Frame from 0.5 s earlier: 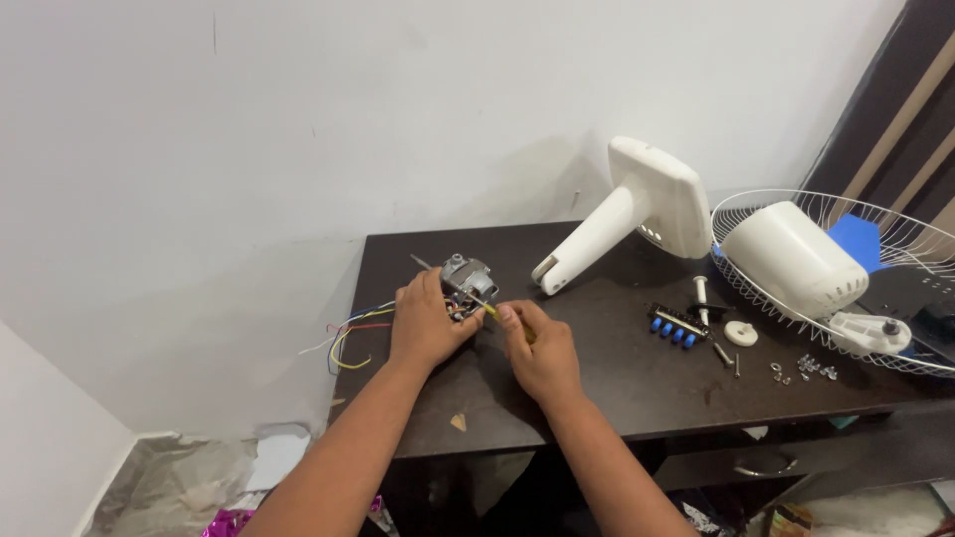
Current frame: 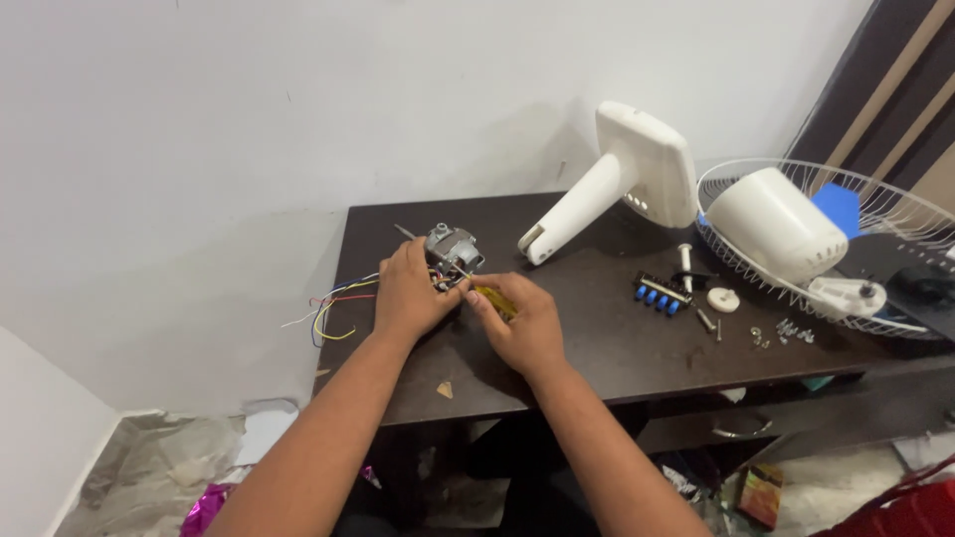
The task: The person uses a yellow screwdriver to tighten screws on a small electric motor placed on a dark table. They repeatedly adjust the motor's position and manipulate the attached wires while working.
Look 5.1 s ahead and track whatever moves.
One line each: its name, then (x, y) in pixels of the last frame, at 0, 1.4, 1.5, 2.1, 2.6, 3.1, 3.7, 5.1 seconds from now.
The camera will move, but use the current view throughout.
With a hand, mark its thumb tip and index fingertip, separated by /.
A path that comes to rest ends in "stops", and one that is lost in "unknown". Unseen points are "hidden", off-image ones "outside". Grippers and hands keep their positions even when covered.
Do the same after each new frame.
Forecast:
yellow screwdriver: (491, 297) (486, 296) (482, 290) (481, 288) (479, 282) (478, 281) (483, 288) (470, 284)
right hand: (473, 294)/(476, 280) (470, 298)/(466, 285) (469, 286)/(469, 269) (471, 284)/(479, 279) (482, 282)/(485, 289) (478, 274)/(484, 277) (468, 287)/(475, 273) (467, 283)/(465, 281)

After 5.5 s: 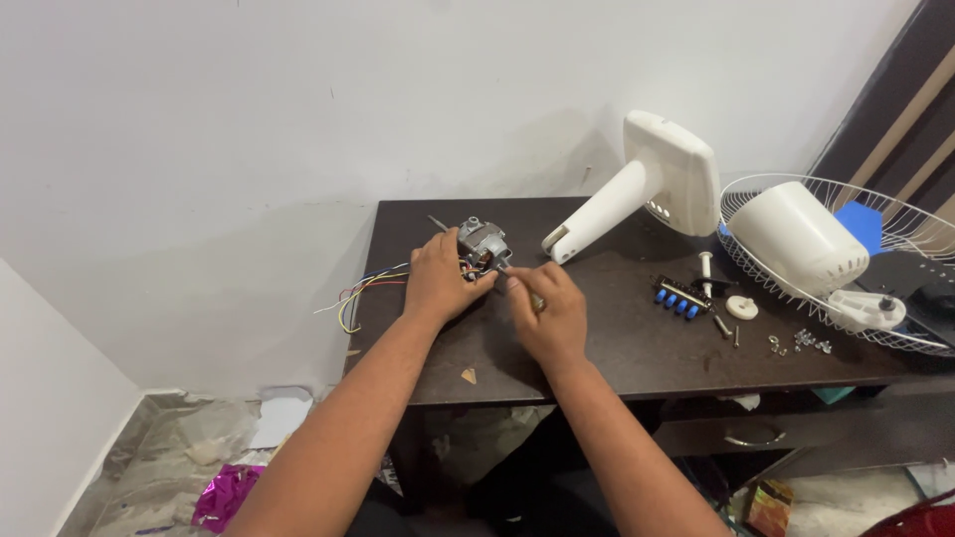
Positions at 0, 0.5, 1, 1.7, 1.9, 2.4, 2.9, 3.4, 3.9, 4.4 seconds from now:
yellow screwdriver: (527, 291) (515, 280) (505, 277) stops
right hand: (515, 283)/(510, 272) (507, 282)/(516, 280) (484, 261)/(489, 247) (486, 265)/(497, 259) (486, 261)/(497, 258) (487, 259)/(497, 251) (482, 259)/(492, 248) (486, 258)/(493, 249) (491, 261)/(500, 254) (519, 244)/(526, 240)

